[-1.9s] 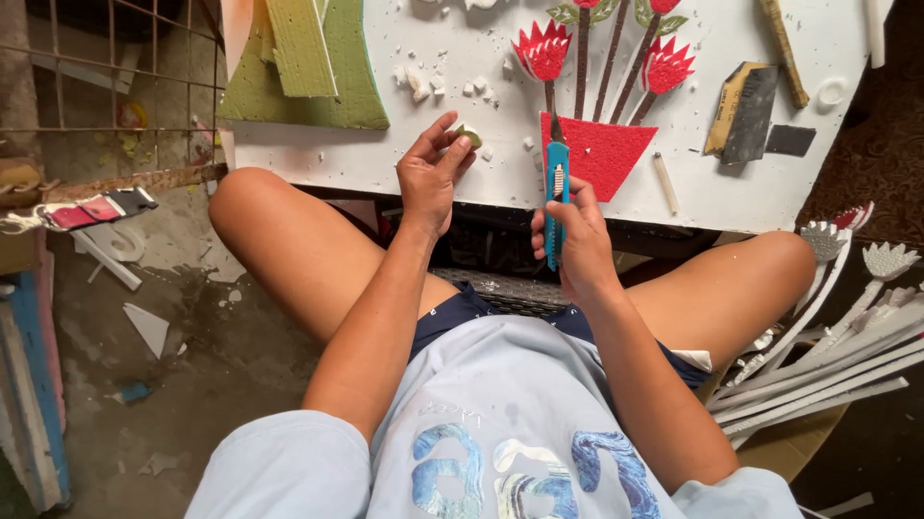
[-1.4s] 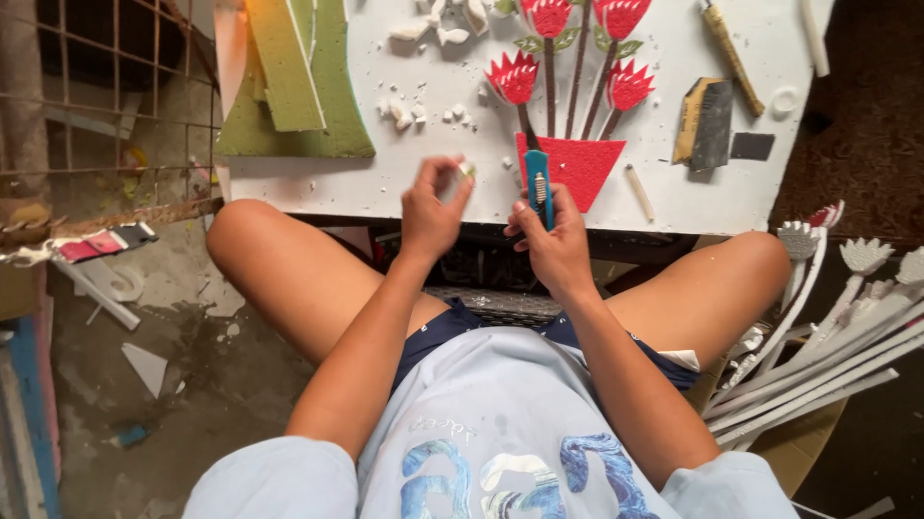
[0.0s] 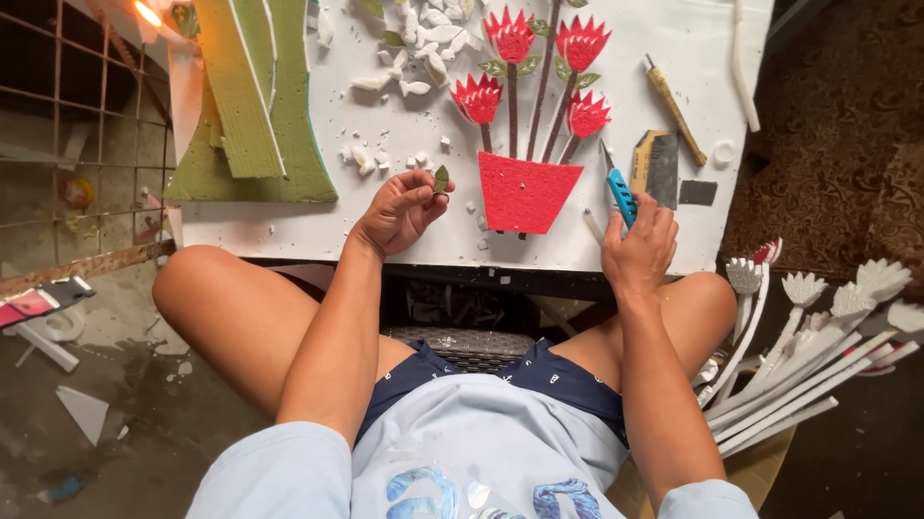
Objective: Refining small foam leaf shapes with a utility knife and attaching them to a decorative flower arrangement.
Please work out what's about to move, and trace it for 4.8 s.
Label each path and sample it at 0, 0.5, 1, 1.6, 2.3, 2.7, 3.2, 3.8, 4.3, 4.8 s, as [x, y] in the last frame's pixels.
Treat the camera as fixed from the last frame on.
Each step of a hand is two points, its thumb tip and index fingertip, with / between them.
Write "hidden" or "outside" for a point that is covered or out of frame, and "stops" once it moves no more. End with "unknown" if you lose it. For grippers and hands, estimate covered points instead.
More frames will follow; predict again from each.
wooden-handled carving tool: [674, 111] [674, 111] [672, 88] [467, 196] [456, 187] [450, 188] [446, 188] [443, 193] stops
left hand: [433, 192]/[431, 185] [428, 186]/[442, 162] stops
right hand: [616, 216]/[636, 199] [682, 123]/[706, 103] [683, 102]/[691, 101] [484, 188]/[472, 168] [455, 170]/[448, 173] [446, 169]/[442, 171] [441, 167]/[439, 169] [439, 175]/[442, 182] [442, 181]/[440, 185] [442, 186]/[439, 190]

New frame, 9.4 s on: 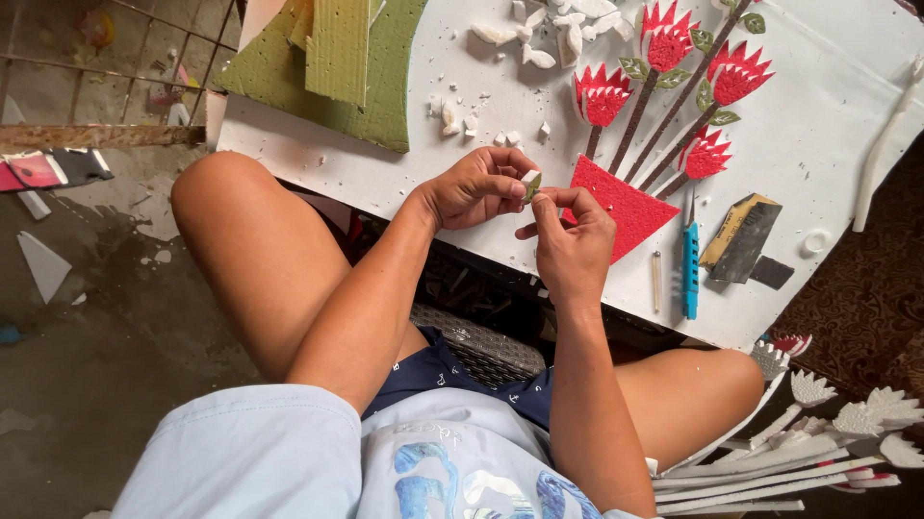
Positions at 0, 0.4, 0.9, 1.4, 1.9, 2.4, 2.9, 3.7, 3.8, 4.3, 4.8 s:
wooden-handled carving tool: [563, 222] [560, 222] [563, 218] [562, 215] [558, 220] [557, 239] [556, 258] [557, 244] [556, 245] hidden hidden
left hand: [523, 191]/[535, 171] [521, 191]/[531, 172] [522, 187]/[534, 172] [524, 187]/[536, 171] [521, 186]/[533, 170] [521, 188]/[534, 170] [512, 163]/[527, 157] [513, 185]/[537, 164] [515, 185]/[538, 165] stops
right hand: [539, 196]/[534, 201] [537, 199]/[532, 204] [545, 186]/[539, 192] [546, 183]/[539, 189] [540, 191]/[534, 197] [539, 198]/[531, 204] [564, 200]/[555, 206] [552, 188]/[547, 193] stops

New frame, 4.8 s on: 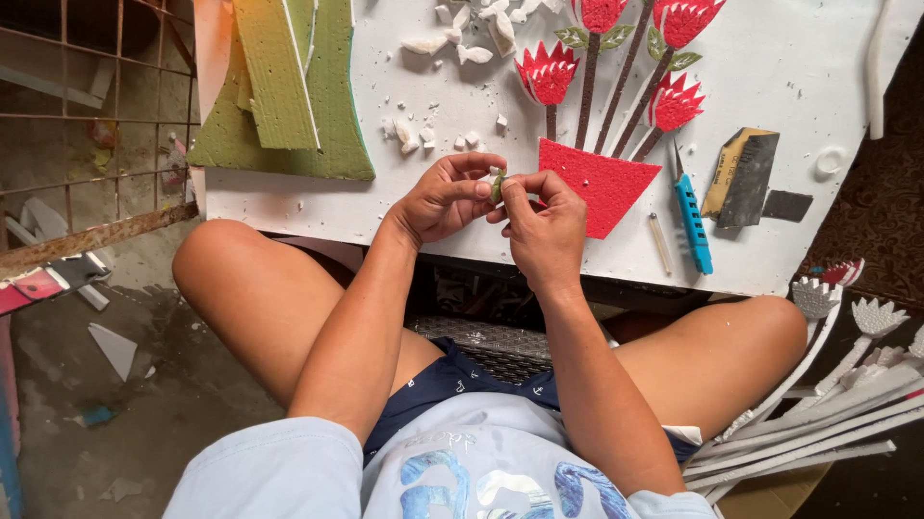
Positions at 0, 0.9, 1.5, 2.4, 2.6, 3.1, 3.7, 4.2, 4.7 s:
right hand: [509, 184]/[505, 191] [510, 183]/[505, 191] [510, 185]/[505, 192] [504, 190]/[499, 195] [502, 194]/[497, 199] [505, 190]/[499, 195] [509, 186]/[503, 191] [503, 190]/[499, 196] [528, 179]/[520, 185]

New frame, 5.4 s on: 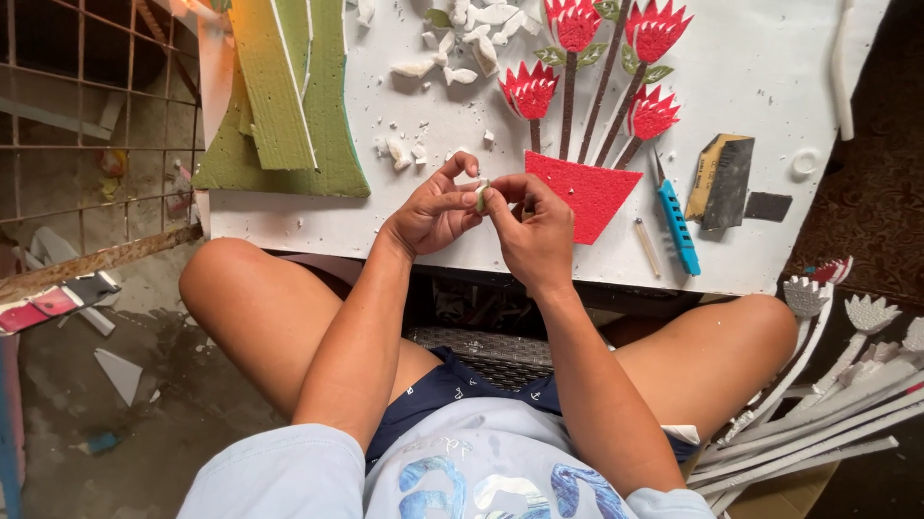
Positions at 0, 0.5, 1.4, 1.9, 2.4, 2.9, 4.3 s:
wooden-handled carving tool: [517, 213] [517, 282] [522, 225] [520, 220] stops
right hand: [489, 190]/[490, 190] [482, 290]/[493, 295] [512, 208]/[519, 193] [494, 193]/[495, 198] stops

